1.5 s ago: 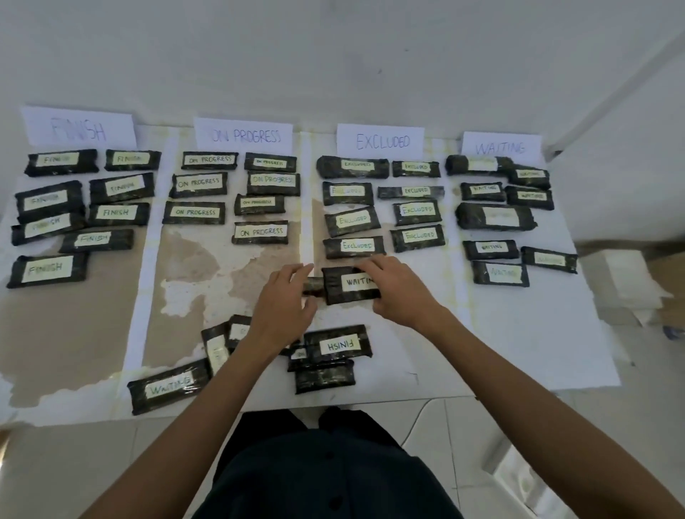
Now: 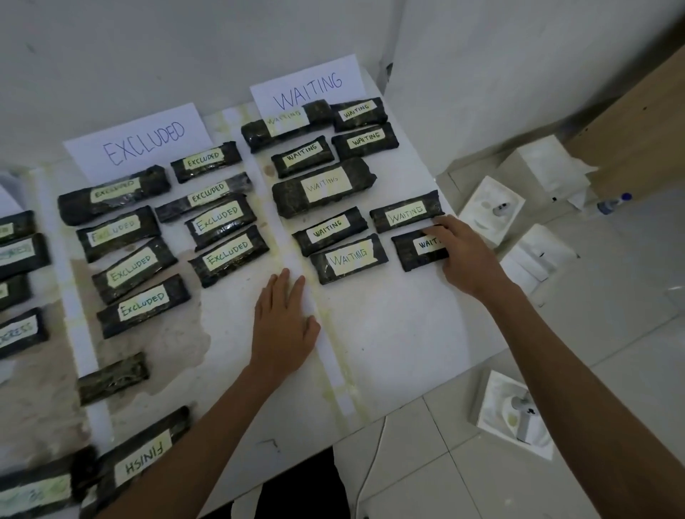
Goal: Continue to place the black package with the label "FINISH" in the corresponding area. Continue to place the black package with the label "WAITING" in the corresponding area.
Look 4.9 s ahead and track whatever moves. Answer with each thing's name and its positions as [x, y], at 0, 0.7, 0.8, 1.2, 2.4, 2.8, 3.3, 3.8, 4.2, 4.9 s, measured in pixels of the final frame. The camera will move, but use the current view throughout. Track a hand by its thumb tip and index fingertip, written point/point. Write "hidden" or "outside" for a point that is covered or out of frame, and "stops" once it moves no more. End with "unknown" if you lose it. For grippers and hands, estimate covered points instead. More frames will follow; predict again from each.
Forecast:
black package labeled FINISH: [144, 455] [151, 449] [156, 444] [157, 445] outside outside outside outside outside outside
left hand: [310, 316]/[297, 281] [169, 430]/[175, 399] [140, 445]/[140, 412] [135, 497]/[129, 437] outside outside outside outside outside outside
right hand: [455, 260]/[430, 232] [250, 393]/[229, 365] [219, 421]/[197, 390] [181, 461]/[156, 421] outside outside outside outside outside outside

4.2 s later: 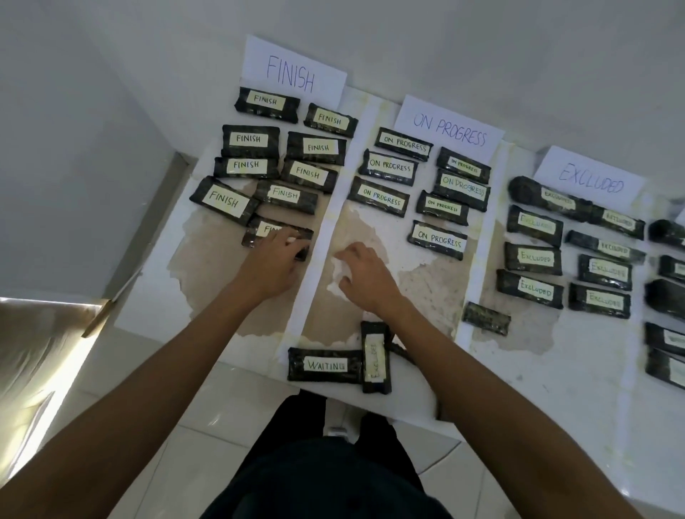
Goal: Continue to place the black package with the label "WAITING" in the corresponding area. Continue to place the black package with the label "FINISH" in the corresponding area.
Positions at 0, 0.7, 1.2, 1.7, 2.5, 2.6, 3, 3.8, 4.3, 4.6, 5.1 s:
black package labeled WAITING: [325, 365] [321, 355] [399, 326] [539, 375] [662, 407] [660, 406] [672, 409] stops
small black package labeled FINISH: [486, 318] [486, 318] [486, 318] [486, 318] [486, 318] [486, 318] [486, 318] [486, 319] [500, 329] [504, 329] [457, 306]
left hand: [290, 268]/[303, 240] [307, 355]/[306, 328] [381, 332]/[375, 298] [501, 380]/[504, 341] [614, 400]/[628, 365] [612, 397]/[621, 365] [596, 395]/[603, 371] [465, 325]/[478, 308] [481, 313]/[487, 311] [485, 314]/[492, 309] [431, 325]/[414, 298]
right hand: [344, 277]/[336, 254] [339, 374]/[328, 338] [407, 350]/[407, 308] [567, 407]/[559, 363] outside/[683, 410] outside/[681, 408] [679, 428]/[673, 397] [501, 338]/[495, 319] [524, 330]/[518, 315] [511, 343]/[510, 311] [462, 324]/[464, 292]

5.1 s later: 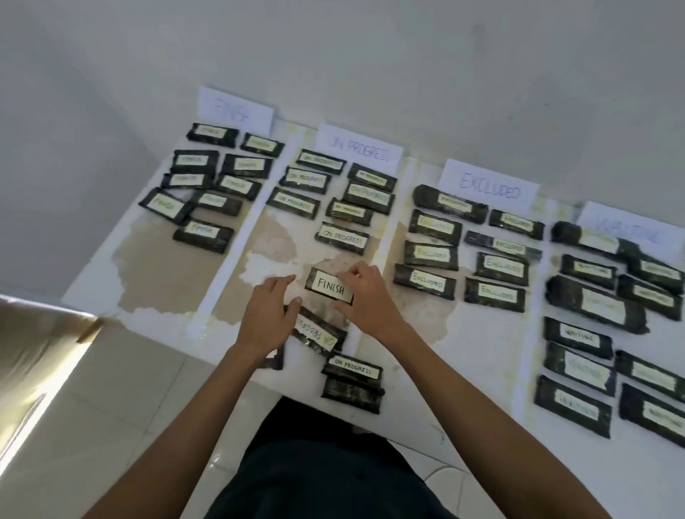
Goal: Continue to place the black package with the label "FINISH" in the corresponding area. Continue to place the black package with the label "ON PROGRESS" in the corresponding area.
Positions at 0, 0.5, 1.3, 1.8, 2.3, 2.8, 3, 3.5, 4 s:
small black package labeled FINISH: [331, 286] [229, 275] [185, 260] stops
black package labeled ON PROGRESS: [316, 332] [316, 332] [316, 332] [316, 332] [309, 326] [299, 328] [313, 336] [296, 310] [280, 250]
left hand: [297, 297]/[291, 276] [197, 301]/[181, 271] [165, 283]/[154, 250] [229, 321]/[232, 293] [266, 351]/[266, 321] [302, 337]/[303, 322] [309, 342]/[314, 324] [302, 332]/[289, 289] [273, 264]/[284, 234]
right hand: [333, 300]/[340, 274] [230, 294]/[239, 263] [186, 272]/[193, 251] [257, 300]/[255, 284] [314, 350]/[321, 311] [305, 351]/[312, 331] [328, 331]/[332, 314] [316, 309]/[320, 306] [308, 272]/[313, 267]

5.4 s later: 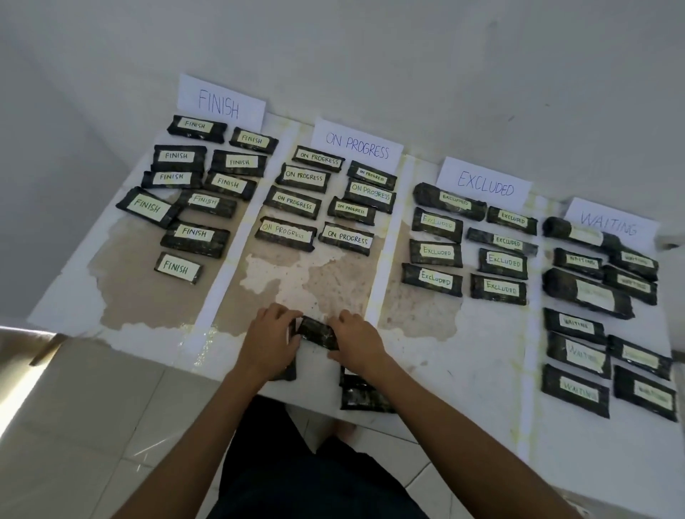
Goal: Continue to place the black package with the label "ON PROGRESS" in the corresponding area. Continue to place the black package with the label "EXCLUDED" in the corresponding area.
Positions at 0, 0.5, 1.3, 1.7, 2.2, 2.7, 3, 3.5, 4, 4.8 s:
slim black package labeled ON PROGRESS: [318, 333] [351, 318] [349, 313] [348, 273] stops
black package labeled EXCLUDED: [286, 366] [286, 366] [286, 366] [286, 366] [286, 366] [284, 343] [316, 331] [419, 314] [425, 309] [417, 307]
left hand: [296, 335]/[298, 315] [332, 347]/[325, 319] [337, 337]/[341, 300] [330, 277]/[341, 261] [328, 277]/[337, 257] [305, 364]/[269, 334] [309, 354]/[301, 309] [393, 319]/[419, 294] [400, 319]/[420, 300] [320, 366]/[321, 336]
right hand: [331, 351]/[332, 321] [356, 335]/[349, 321] [366, 307]/[368, 307] [367, 314]/[373, 297] [364, 315]/[367, 296] [349, 337]/[342, 323] [369, 341]/[361, 328] [432, 343]/[435, 319] [436, 343]/[443, 315] [380, 383]/[370, 360]

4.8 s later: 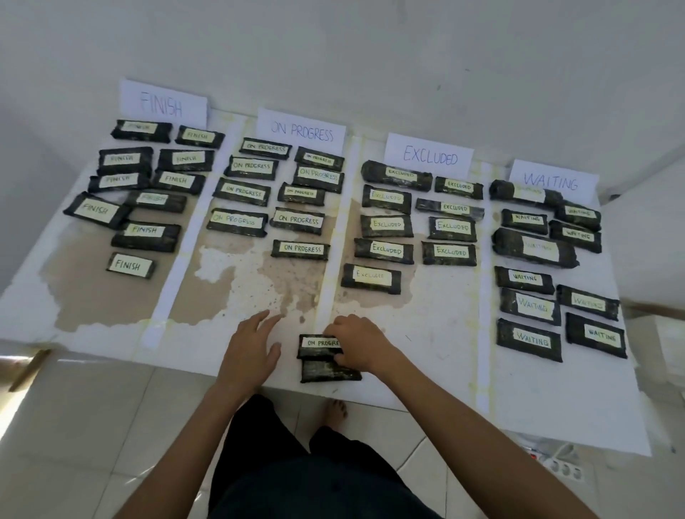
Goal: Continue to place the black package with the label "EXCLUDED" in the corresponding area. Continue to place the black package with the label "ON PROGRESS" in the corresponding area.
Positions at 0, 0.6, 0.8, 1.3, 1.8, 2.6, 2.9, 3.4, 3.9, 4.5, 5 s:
black package labeled ON PROGRESS: [326, 345] [324, 357] [324, 353] [250, 265] [231, 249] stops
black package labeled EXCLUDED: [331, 370] [331, 370] [331, 370] [331, 370] [331, 370] [331, 370] [323, 382] [334, 364] [350, 365] [407, 310] [437, 286]
left hand: [276, 342]/[276, 314] [255, 339]/[257, 313] [260, 340]/[265, 312] [218, 279]/[211, 249] [201, 269]/[200, 233] [268, 348]/[273, 311] [291, 374]/[295, 338] [301, 366]/[316, 351] [326, 342]/[335, 323] [413, 329]/[405, 303] [433, 298]/[444, 270]
right hand: [337, 352]/[328, 333] [320, 373]/[316, 340] [319, 368]/[316, 340] [245, 276]/[247, 252] [225, 258]/[226, 236] [302, 355]/[298, 333] [333, 400]/[320, 363] [350, 357]/[340, 346] [354, 368]/[349, 353] [413, 314]/[407, 319] [450, 330]/[451, 314]

